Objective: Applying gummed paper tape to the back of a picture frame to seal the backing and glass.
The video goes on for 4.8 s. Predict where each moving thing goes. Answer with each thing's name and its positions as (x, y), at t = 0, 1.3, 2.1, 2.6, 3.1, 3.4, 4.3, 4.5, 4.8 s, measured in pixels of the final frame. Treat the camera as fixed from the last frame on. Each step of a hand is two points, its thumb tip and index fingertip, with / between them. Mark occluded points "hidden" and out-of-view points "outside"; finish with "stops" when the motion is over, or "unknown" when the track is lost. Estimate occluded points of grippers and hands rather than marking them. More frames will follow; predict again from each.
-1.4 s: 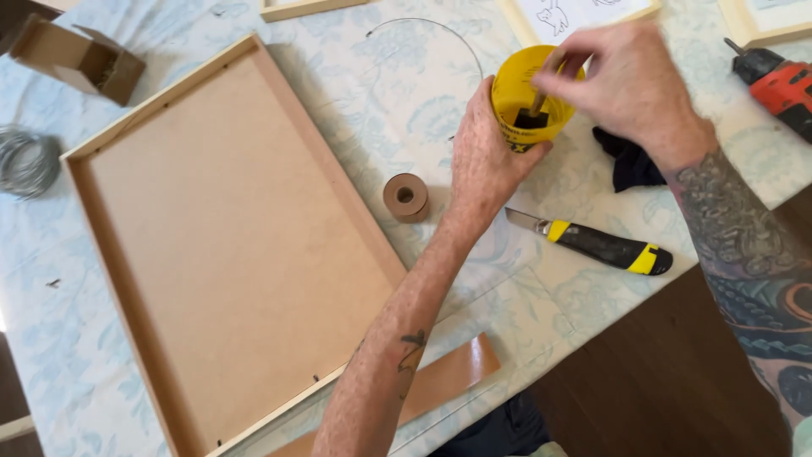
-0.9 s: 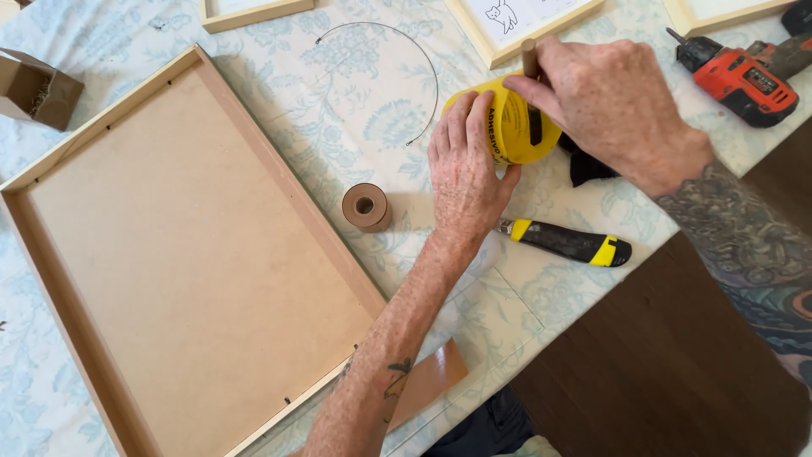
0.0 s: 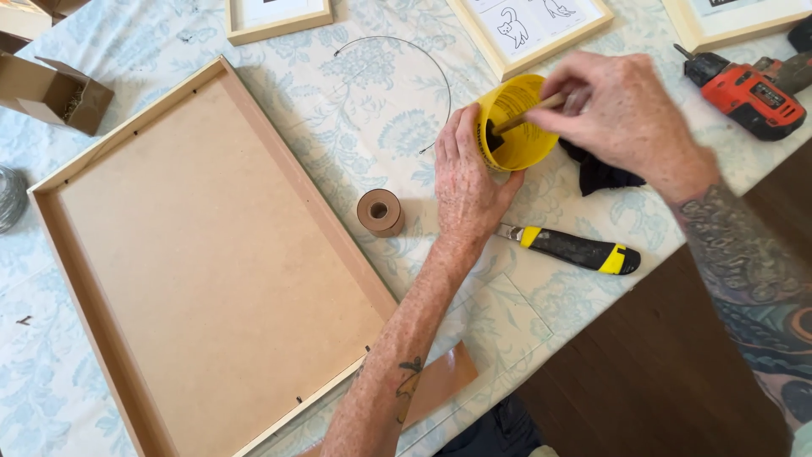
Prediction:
black foam brush with wooden handle: (520, 119) (523, 115) (401, 320) (323, 450) outside (315, 453) (471, 350) (510, 324) (434, 384)
yellow plastic adhesive tub: (513, 124) (506, 139) (332, 391) stops
strip of brown gummed paper tape: (412, 400) (412, 400) (412, 400) (400, 365) (408, 358) (411, 355) (385, 380) (388, 379) (396, 377)
left hand: (520, 162)/(473, 104) (523, 170)/(479, 108) (351, 430)/(341, 417) outside outside outside outside outside outside
right hand: (529, 122)/(542, 101) (510, 110)/(537, 94) unknown

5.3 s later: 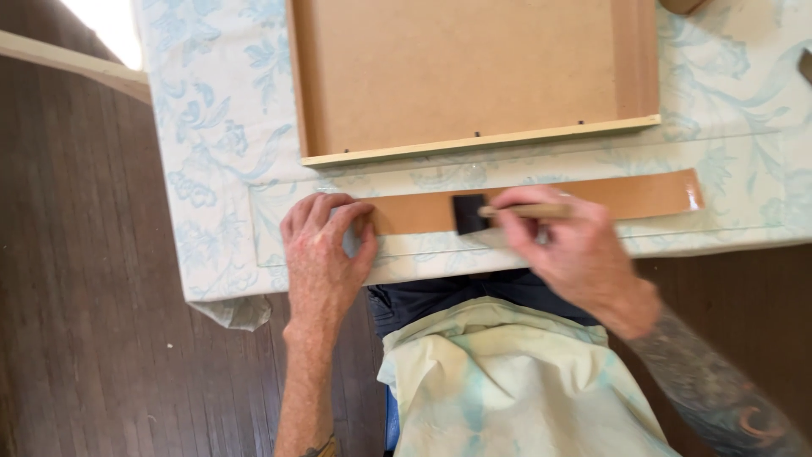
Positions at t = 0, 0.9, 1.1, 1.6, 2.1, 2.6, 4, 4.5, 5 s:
black foam brush with wooden handle: (506, 211) (521, 210) (637, 195) (806, 154) (380, 222) (287, 241) (510, 85) hidden hidden
strip of brown gummed paper tape: (527, 203) (492, 211) (484, 214) (520, 211) (548, 209) (538, 204) (522, 206) (483, 217) (487, 214)
left hand: (365, 231)/(370, 209) (370, 230)/(375, 211) (368, 230)/(371, 211) (392, 241)/(403, 225) (552, 265)/(500, 223) (549, 270)/(497, 248) (528, 268)/(495, 206) (492, 238)/(489, 194) (514, 232)/(492, 182)
right hand: (502, 218)/(493, 210) (520, 219)/(518, 203) (636, 204)/(620, 192) outside/(810, 139) (379, 236)/(407, 213) (284, 253)/(297, 231) (442, 149)/(431, 125) unknown

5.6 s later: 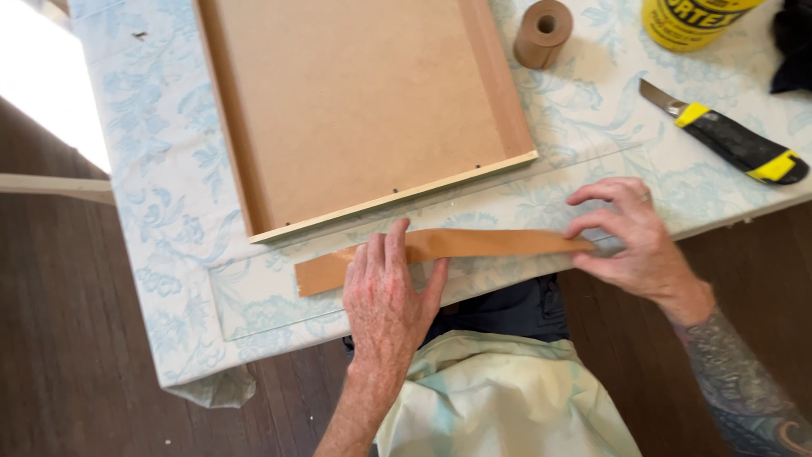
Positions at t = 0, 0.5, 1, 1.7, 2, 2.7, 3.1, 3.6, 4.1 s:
strip of brown gummed paper tape: (444, 242) (498, 219) (433, 192) (397, 180) (388, 183) (387, 188) (388, 189) (381, 195) (391, 186)
left hand: (440, 256)/(405, 223) (331, 299)/(289, 247) (244, 264)/(207, 222) (238, 217)/(225, 179) (241, 222)/(227, 181) (239, 226)/(227, 185) stops
right hand: (570, 248)/(573, 238) (644, 173)/(641, 171) (587, 140)/(592, 131) (527, 144)/(528, 139) (517, 150)/(520, 148) (516, 155)/(516, 149) (519, 159)/(514, 148) (536, 130)/(546, 112) (531, 143)/(541, 121)

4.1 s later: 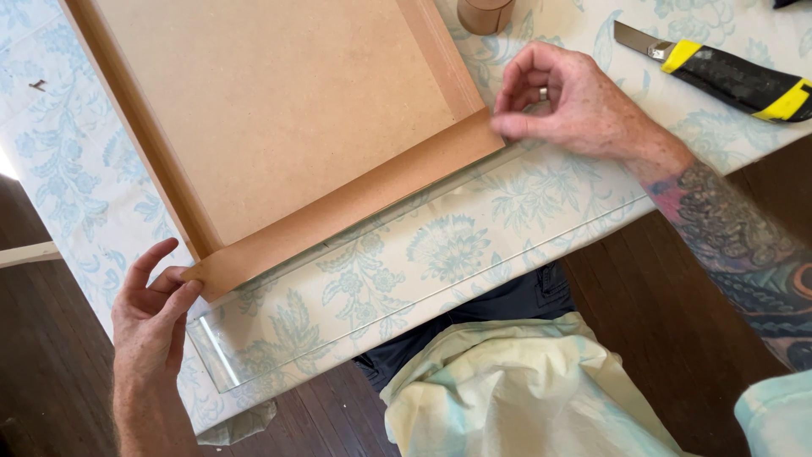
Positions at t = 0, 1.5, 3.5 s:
strip of brown gummed paper tape: (349, 204) (349, 204) (329, 221)
left hand: (197, 284)/(174, 240) (199, 284)/(180, 240) (204, 286)/(158, 258)
right hand: (497, 127)/(505, 98) (484, 114)/(503, 94) unknown

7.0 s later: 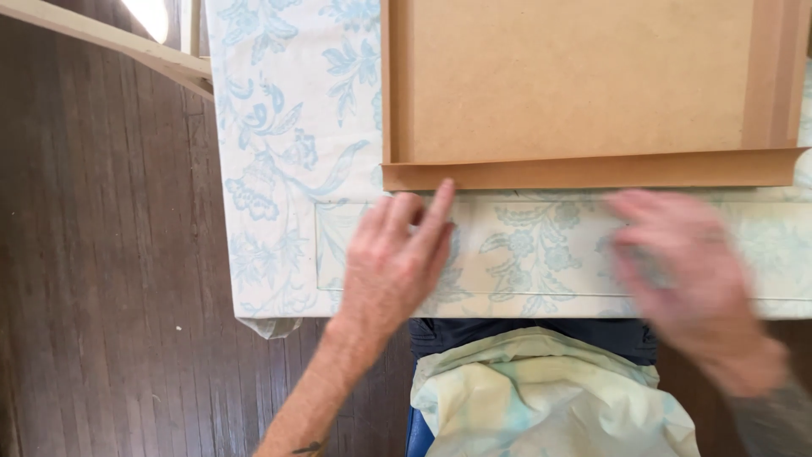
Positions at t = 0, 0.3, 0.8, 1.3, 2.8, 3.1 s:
strip of brown gummed paper tape: (594, 171) (590, 170) (582, 174) (577, 179) (567, 179) (566, 180)
left hand: (444, 218)/(444, 180) (483, 228)/(477, 184) (490, 225)/(486, 188) (551, 190)/(572, 185) (556, 186)/(575, 190) (558, 197)/(571, 192)
right hand: (622, 246)/(629, 230) (537, 249)/(530, 219) (535, 245)/(533, 210) (646, 197)/(651, 195) (796, 205)/(799, 198) (770, 223)/(799, 200)

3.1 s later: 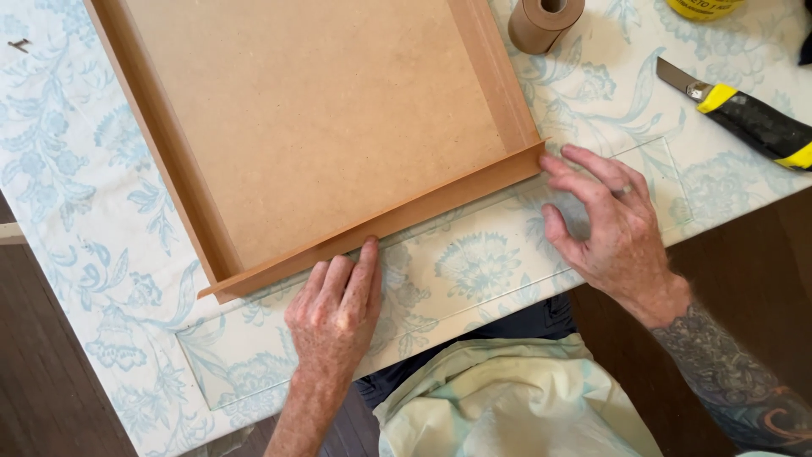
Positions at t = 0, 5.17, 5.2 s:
strip of brown gummed paper tape: (378, 226) (417, 190) (417, 190)
left hand: (368, 249)/(371, 243) (177, 198)/(134, 181) (171, 205)/(130, 189)
right hand: (547, 202)/(550, 180) (564, 98)/(536, 57) (559, 82)/(534, 58)

